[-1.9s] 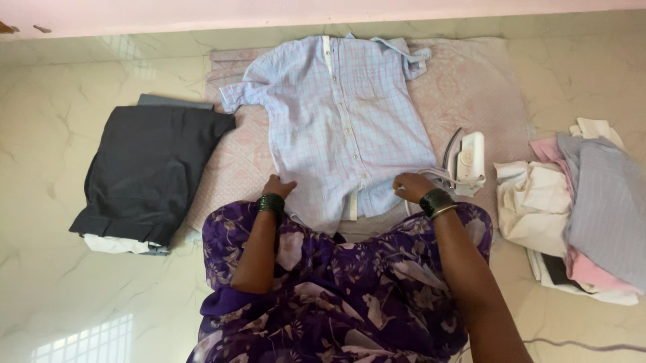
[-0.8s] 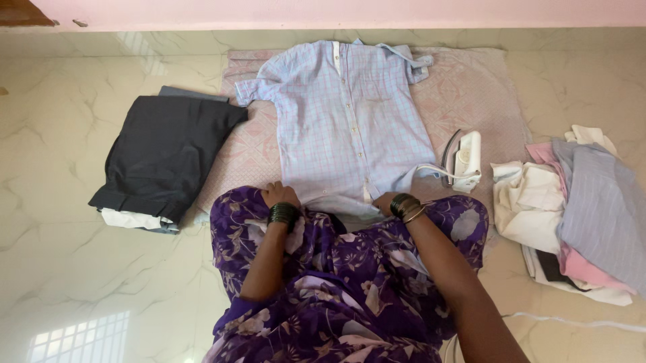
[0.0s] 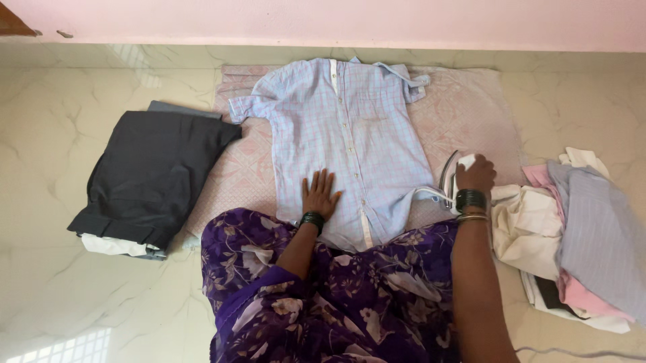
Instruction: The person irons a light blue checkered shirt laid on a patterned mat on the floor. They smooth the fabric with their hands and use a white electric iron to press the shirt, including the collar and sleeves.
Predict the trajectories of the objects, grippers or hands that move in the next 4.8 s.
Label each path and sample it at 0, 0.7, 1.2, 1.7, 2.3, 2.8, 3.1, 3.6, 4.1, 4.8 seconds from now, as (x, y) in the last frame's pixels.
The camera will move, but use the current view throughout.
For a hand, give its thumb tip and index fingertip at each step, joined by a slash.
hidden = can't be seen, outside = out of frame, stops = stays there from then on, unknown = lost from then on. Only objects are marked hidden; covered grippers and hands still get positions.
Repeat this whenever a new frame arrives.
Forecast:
white electric iron: (460, 177) (513, 171) (397, 171) (334, 180) (327, 159) (309, 173) (305, 156) (299, 172) (289, 157) (283, 158)
left hand: (338, 191)/(328, 172) (347, 202)/(344, 182) (362, 248)/(364, 231) (296, 187)/(301, 187) (288, 179)/(281, 171) (291, 182)/(279, 173) (292, 183)/(281, 174) (292, 183)/(282, 176) (284, 191)/(280, 182) (283, 196)/(277, 178)
right hand: (455, 166)/(474, 156) (509, 179)/(531, 180) (401, 168)/(405, 166) (334, 173)/(345, 168) (327, 153)/(342, 146) (312, 169)/(324, 161) (306, 150)/(317, 143) (302, 167)/(312, 158) (291, 152)/(302, 144) (285, 154)/(284, 129)

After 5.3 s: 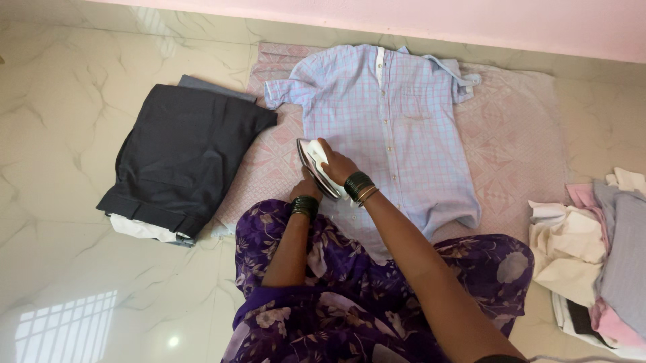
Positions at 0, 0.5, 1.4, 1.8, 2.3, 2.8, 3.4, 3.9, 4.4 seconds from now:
white electric iron: (319, 167) (321, 169) (343, 171) (343, 151) (348, 148) (363, 167) (365, 141) (353, 170) (356, 134)
right hand: (323, 165)/(322, 138) (324, 167)/(327, 140) (345, 163)/(359, 141) (346, 144)/(359, 121) (351, 141)/(359, 116) (366, 161)/(376, 136) (369, 137)/(376, 109) (356, 166)/(361, 137) (360, 128)/(371, 101)

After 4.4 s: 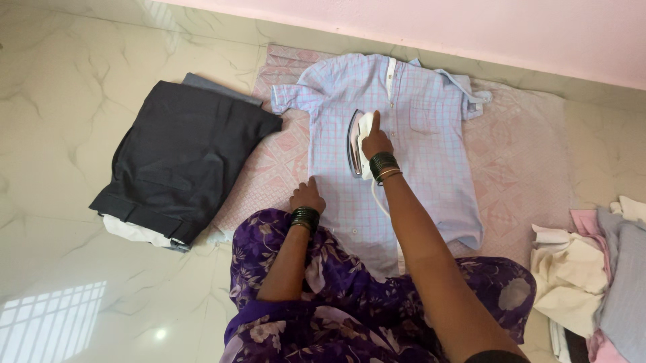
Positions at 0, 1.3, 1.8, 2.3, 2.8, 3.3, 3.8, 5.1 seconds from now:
white electric iron: (361, 143) (331, 148) (325, 181) (334, 158) (360, 160) (373, 182) (373, 154) (352, 158)
right hand: (366, 138)/(379, 111) (338, 144)/(342, 116) (335, 181)/(335, 150) (341, 154)/(348, 128) (363, 155)/(382, 135) (379, 177)/(398, 157) (377, 150)/(395, 129) (361, 156)/(361, 127)

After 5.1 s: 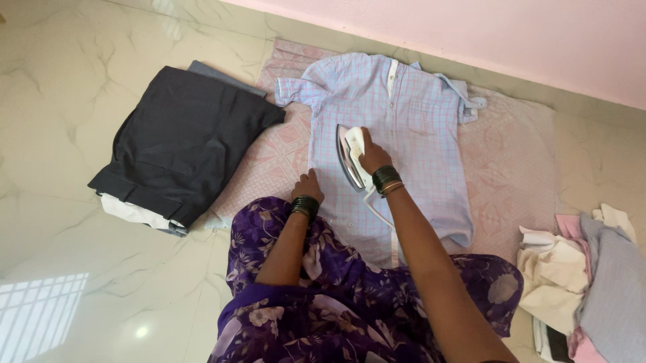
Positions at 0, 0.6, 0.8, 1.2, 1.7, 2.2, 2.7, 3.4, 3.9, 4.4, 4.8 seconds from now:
white electric iron: (353, 156) (331, 175) (331, 160) (331, 154) (331, 178) (339, 148) (357, 180) (371, 153) (374, 184) (374, 156) (367, 166)
right hand: (362, 156)/(364, 127) (341, 174)/(342, 146) (339, 155)/(341, 129) (339, 151)/(342, 124) (341, 176)/(344, 149) (346, 142)/(356, 120) (367, 176)/(377, 153) (378, 148)/(396, 129) (381, 180)/(398, 160) (382, 153)/(398, 133) (376, 165)/(386, 139)

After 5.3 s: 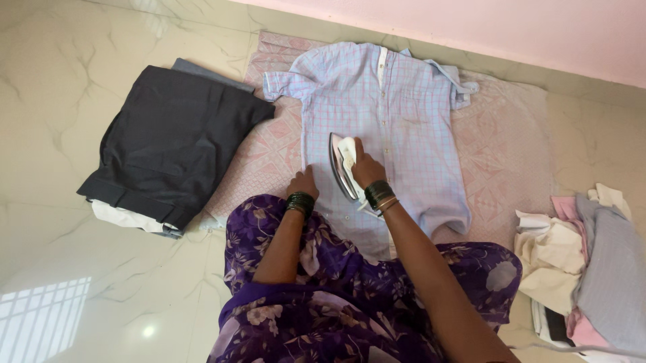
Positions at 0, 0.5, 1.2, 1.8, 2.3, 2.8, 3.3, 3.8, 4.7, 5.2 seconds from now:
white electric iron: (346, 166) (339, 154) (332, 171) (330, 172) (338, 171) (375, 167) (433, 193) (404, 196) (427, 179) (412, 173)
right hand: (355, 164)/(359, 137) (345, 149)/(352, 136) (342, 165)/(346, 154) (345, 166)/(346, 156) (352, 165)/(355, 157) (387, 165)/(387, 150) (447, 195)/(445, 184) (418, 198)/(411, 187) (439, 177)/(438, 169) (427, 172)/(425, 162)

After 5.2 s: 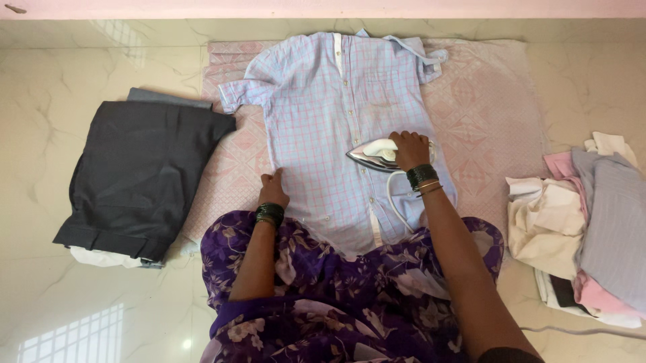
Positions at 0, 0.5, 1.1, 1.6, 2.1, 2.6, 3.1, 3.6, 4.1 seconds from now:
white electric iron: (384, 154) (424, 159) (422, 132) (403, 143) (405, 127) (392, 139) (387, 137) (383, 140) (379, 138)
right hand: (399, 150)/(394, 140) (428, 153)/(442, 143) (425, 120)/(442, 113) (405, 130)/(418, 124) (405, 110)/(422, 110) (391, 129)/(401, 124) (388, 123)/(397, 122) (381, 127)/(392, 124) (376, 125)/(389, 123)

